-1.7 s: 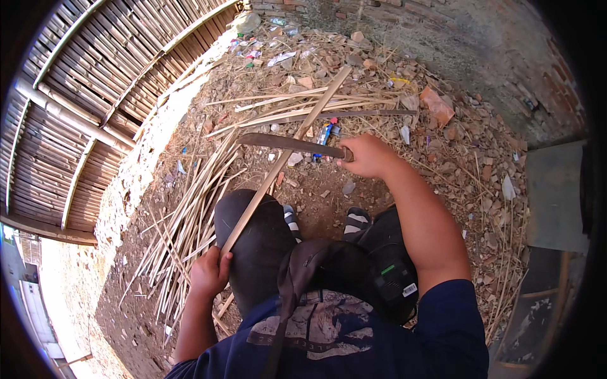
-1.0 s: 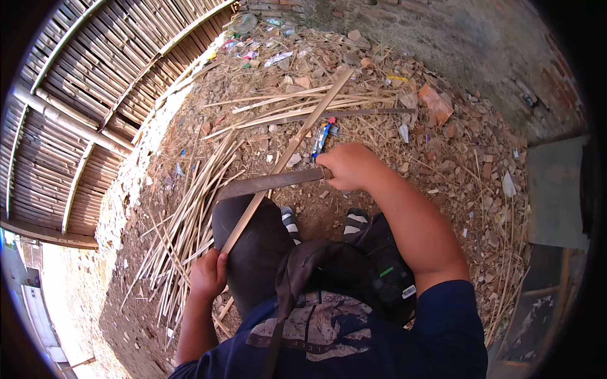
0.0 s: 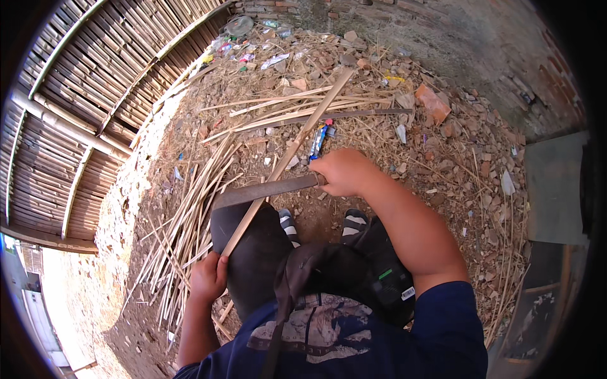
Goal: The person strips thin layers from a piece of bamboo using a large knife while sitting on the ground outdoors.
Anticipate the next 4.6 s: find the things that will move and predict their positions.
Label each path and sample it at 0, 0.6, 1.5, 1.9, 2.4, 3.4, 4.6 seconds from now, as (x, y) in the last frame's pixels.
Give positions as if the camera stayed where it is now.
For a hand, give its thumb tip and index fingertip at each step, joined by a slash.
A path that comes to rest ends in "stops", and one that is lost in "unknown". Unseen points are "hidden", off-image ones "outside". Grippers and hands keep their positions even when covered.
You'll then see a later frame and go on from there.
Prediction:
large machete knife: (270, 189) (276, 187) (272, 190) (283, 158) (284, 156) (298, 119) (274, 179)
right hand: (321, 187)/(324, 174) (324, 185)/(329, 171) (320, 195)/(324, 179) (330, 182)/(335, 168) (328, 182)/(332, 166) (337, 158)/(342, 146) (324, 188)/(328, 176)

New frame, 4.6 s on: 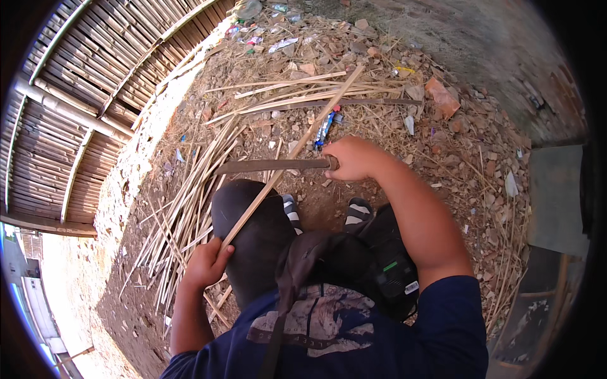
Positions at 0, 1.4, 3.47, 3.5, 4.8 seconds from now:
large machete knife: (279, 165) (282, 154) (285, 146) (285, 149) (323, 101)
right hand: (330, 175)/(334, 163) (335, 170)/(337, 155) (334, 164)/(338, 152) (335, 166)/(338, 153) (350, 141)/(356, 131)

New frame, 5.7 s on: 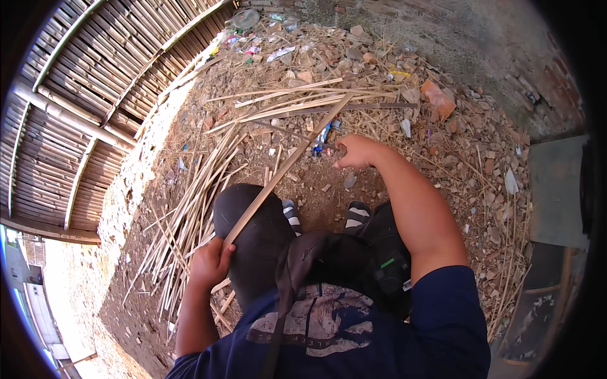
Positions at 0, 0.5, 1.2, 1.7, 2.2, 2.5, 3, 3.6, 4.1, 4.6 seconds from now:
large machete knife: (298, 135) (303, 123) (314, 118) (273, 167) (283, 148) (281, 140) (293, 118) (275, 161) (266, 160) (271, 158)
long bamboo strip: (285, 167) (282, 158) (285, 164) (284, 151) (285, 153) (281, 148) (276, 148) (275, 156) (279, 159) (282, 158)
right hand: (337, 168)/(340, 155) (337, 153)/(339, 144) (346, 150)/(349, 137) (326, 172)/(325, 162) (331, 162)/(332, 150) (331, 158)/(333, 147) (333, 147)/(340, 137) (323, 173)/(327, 160) (314, 179)/(315, 163) (319, 172)/(322, 155)

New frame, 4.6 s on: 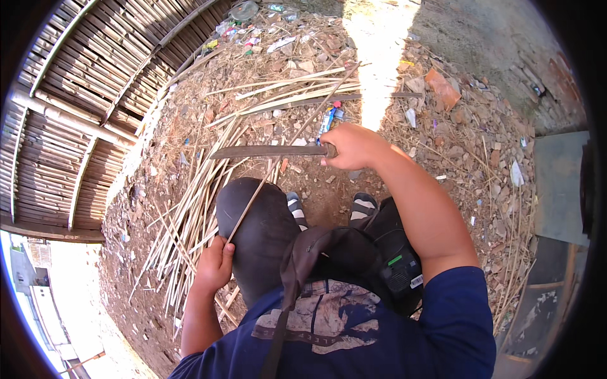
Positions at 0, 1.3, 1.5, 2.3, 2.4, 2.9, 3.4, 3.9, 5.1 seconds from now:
large machete knife: (275, 151) (293, 112) (299, 118) (295, 113) (294, 132) (288, 129) (292, 121) (293, 117) (319, 81)
long bamboo strip: (286, 150) (283, 144) (287, 150) (282, 142) (290, 148) (281, 148) (285, 149) (286, 146) (290, 180)
right hand: (326, 165)/(328, 147) (334, 150)/(337, 131) (340, 154)/(343, 141) (340, 147)/(346, 137) (341, 155)/(345, 142) (332, 158)/(334, 144) (337, 146)/(340, 135) (335, 146)/(340, 135) (355, 121)/(364, 109)

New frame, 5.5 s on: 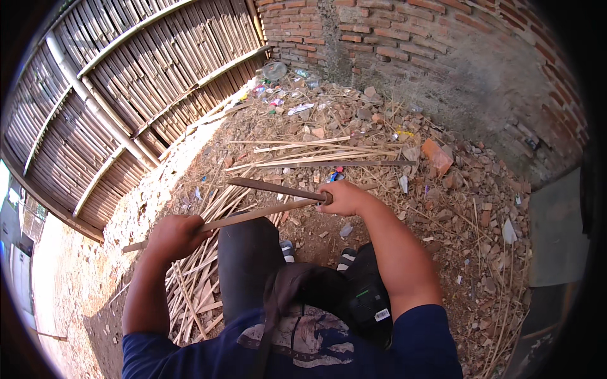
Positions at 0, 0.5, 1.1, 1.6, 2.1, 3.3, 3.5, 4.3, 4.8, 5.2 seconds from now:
large machete knife: (282, 189) (307, 151) (366, 113) (397, 110) (273, 190) (271, 210) (273, 212) (286, 200) (285, 189) (282, 193)
long bamboo strip: (237, 219) (239, 152) (329, 111) (345, 96) (279, 163) (284, 206) (284, 210) (286, 211) (289, 206) (288, 206)
left hand: (208, 235)/(194, 231) (207, 201)/(186, 170) (360, 218)/(352, 198) (325, 176)/(330, 180) (234, 250)/(220, 258) (224, 280)/(216, 286) stops
right hand: (320, 212)/(322, 199) (328, 193)/(335, 186) (341, 160)/(349, 164) (368, 151)/(375, 155) (313, 209)/(319, 199) (311, 227)/(313, 215) (312, 228)/(313, 217) (322, 217)/(322, 206) (321, 212)/(324, 202) (320, 218)/(320, 206)

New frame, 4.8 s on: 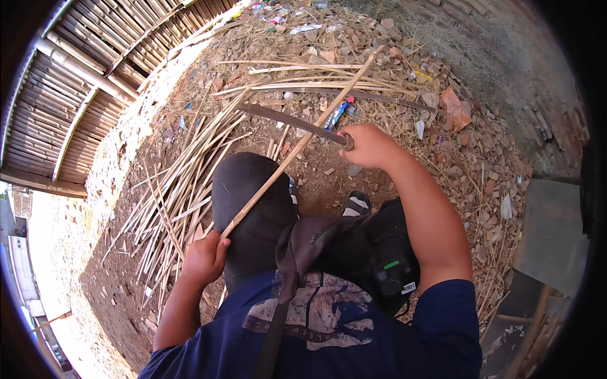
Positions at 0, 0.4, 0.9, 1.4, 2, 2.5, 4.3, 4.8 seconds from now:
large machete knife: (297, 122) (293, 126) (284, 144) (324, 112) (348, 102) (340, 98) (316, 122) (328, 103)
long bamboo strip: (302, 144) (301, 143) (300, 144) (303, 153) (303, 162) (307, 150) (306, 145) (308, 139)
left hand: (227, 240)/(217, 245) (226, 238)/(216, 245) (224, 240)/(213, 247) (220, 243)/(210, 252) (214, 244)/(202, 252) (214, 242)/(203, 250) stops
right hand: (342, 155)/(344, 142) (340, 162)/(338, 145) (339, 162)/(338, 147) (362, 153)/(360, 139) (374, 144)/(378, 131) (369, 146)/(371, 129) (369, 151)/(369, 135) (370, 144)/(375, 134)

